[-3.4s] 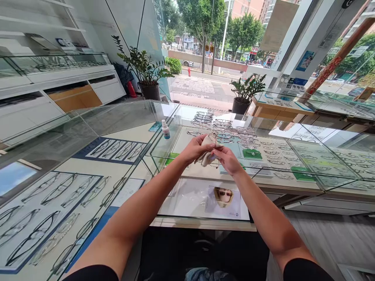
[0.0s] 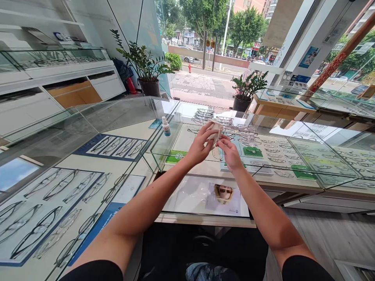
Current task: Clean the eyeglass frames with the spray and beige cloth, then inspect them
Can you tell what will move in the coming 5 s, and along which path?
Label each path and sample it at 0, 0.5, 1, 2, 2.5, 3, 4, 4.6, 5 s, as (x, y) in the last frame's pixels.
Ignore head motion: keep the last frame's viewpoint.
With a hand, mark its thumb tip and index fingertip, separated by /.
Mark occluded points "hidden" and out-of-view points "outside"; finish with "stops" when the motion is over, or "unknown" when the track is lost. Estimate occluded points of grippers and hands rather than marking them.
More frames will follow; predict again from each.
beige cleaning cloth: (214, 134) (213, 143) (213, 143) (213, 141) (212, 143) (218, 152) (218, 153) (214, 149) (196, 137)
thin rose-gold round eyeglasses: (217, 144) (217, 141) (217, 140) (217, 139) (217, 141) (223, 145) (224, 146) (218, 141) (225, 138)
left hand: (218, 141)/(218, 132) (218, 137)/(208, 134) (219, 141)/(216, 138) (218, 140)/(214, 137) (212, 129)/(211, 137) (220, 140)/(220, 150) (227, 151)/(223, 150) (220, 137)/(219, 145) (197, 125)/(196, 132)
right hand: (218, 140)/(217, 145) (216, 142)/(215, 147) (214, 143)/(214, 147) (217, 141)/(216, 147) (216, 141)/(215, 146) (224, 138)/(223, 140) (225, 137)/(225, 141) (221, 138)/(219, 140) (232, 133)/(229, 138)

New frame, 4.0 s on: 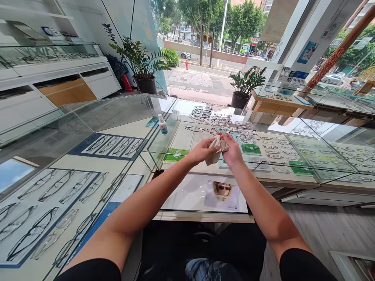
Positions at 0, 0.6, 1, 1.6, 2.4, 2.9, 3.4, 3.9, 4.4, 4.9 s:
beige cleaning cloth: (214, 151) (210, 146) (191, 134) (186, 133) stops
thin rose-gold round eyeglasses: (221, 144) (215, 138) (222, 135) (218, 134) (221, 115) (223, 119) (221, 100) (225, 87) (220, 87) (220, 92)
left hand: (224, 148)/(220, 147) (217, 135)/(216, 143) (194, 123)/(193, 129) (200, 141)/(196, 127) (218, 123)/(220, 90) (219, 131)/(225, 110) (209, 117)/(206, 79) (208, 109)/(198, 65) (204, 105)/(195, 66) (202, 106)/(191, 72)
right hand: (223, 134)/(223, 138) (219, 135)/(217, 138) (229, 130)/(227, 135) (225, 134)/(222, 138) (230, 106)/(232, 123) (235, 117)/(236, 135) (244, 127)/(254, 82) (237, 110)/(256, 71) (235, 106)/(250, 75) (236, 111)/(250, 83)

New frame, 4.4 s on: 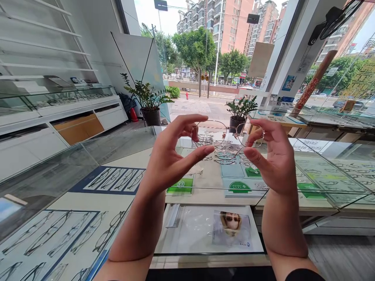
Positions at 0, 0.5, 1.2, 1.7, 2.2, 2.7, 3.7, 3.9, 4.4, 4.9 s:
thin rose-gold round eyeglasses: (228, 134) (228, 137) (227, 139) (228, 138) (228, 138) (225, 137) (225, 131) stops
left hand: (216, 150)/(207, 120) (215, 151)/(204, 124) (214, 150)/(204, 126) (218, 150)/(205, 126) (220, 151)/(207, 127) (214, 149)/(204, 125) (216, 141)/(202, 118) (215, 140)/(201, 118) (214, 141)/(198, 116) (216, 144)/(202, 117)
right hand: (242, 148)/(250, 123) (243, 152)/(251, 128) (244, 153)/(251, 129) (243, 150)/(245, 129) (241, 150)/(241, 129) (240, 149)/(244, 130) (239, 144)/(245, 122) (238, 145)/(248, 121) (259, 138)/(256, 130) (259, 138)/(254, 134)

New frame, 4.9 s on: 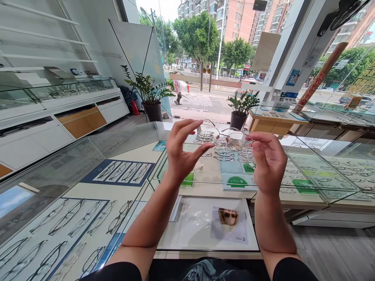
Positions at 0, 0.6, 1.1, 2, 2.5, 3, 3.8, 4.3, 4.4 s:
thin rose-gold round eyeglasses: (223, 133) (224, 137) (220, 138) (220, 153) (220, 134) (214, 130) (207, 140) stops
left hand: (215, 146)/(203, 122) (216, 148)/(206, 123) (215, 150)/(204, 125) (216, 161)/(220, 137) (220, 151)/(219, 152) (221, 143)/(216, 146) (203, 146)/(203, 145) (200, 148)/(201, 147) (200, 149)/(200, 148)
right hand: (254, 143)/(250, 139) (255, 142)/(254, 138) (247, 141)/(245, 138) (224, 156)/(220, 159) (227, 145)/(223, 145) (220, 149)/(213, 143) (223, 173)/(216, 174) stops

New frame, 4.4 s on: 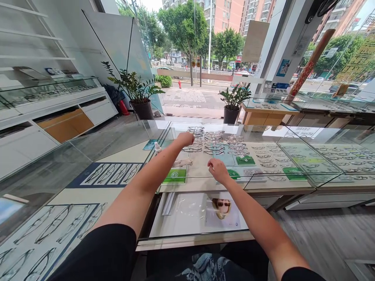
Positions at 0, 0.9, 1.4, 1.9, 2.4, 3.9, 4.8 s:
thin dark-rimmed eyeglasses: hidden (195, 139) (195, 135) (203, 145) (200, 164) (203, 166) (206, 162)
left hand: (190, 145)/(191, 144) (192, 142)/(192, 141) (192, 139)/(191, 137) (201, 143)/(199, 144) (204, 159)/(200, 162) stops
right hand: (212, 166)/(208, 167) (212, 165)/(207, 166) (209, 164)/(206, 164) (212, 163)/(211, 159) (212, 164)/(212, 158) (206, 166)/(208, 163) (217, 156)/(218, 159)

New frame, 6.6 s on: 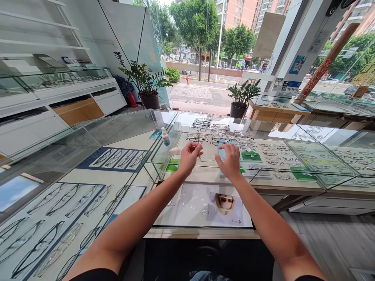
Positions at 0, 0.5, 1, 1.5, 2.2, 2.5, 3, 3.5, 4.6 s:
thin dark-rimmed eyeglasses: (202, 150) (208, 153) (211, 151) (211, 152) (209, 153) (215, 152) (214, 152) (213, 153) (213, 158)
small spray bottle: (165, 137) (165, 137) (165, 137) (165, 137) (165, 137) (165, 137) (165, 137) (165, 137) (186, 149)
left hand: (203, 144)/(199, 148) (210, 152)/(207, 154) (208, 150)/(208, 152) (209, 154)/(207, 153) (208, 155)/(204, 155) (186, 137)/(184, 140) (154, 135)/(156, 138) (173, 139)/(163, 133) (184, 132)/(190, 152)
right hand: (216, 154)/(217, 150) (205, 160)/(205, 154) (209, 156)/(208, 151) (209, 157)/(207, 152) (208, 159)/(206, 154) (212, 155)/(211, 151) (211, 156)/(210, 152) (210, 157)/(209, 152) (211, 158)/(208, 159)

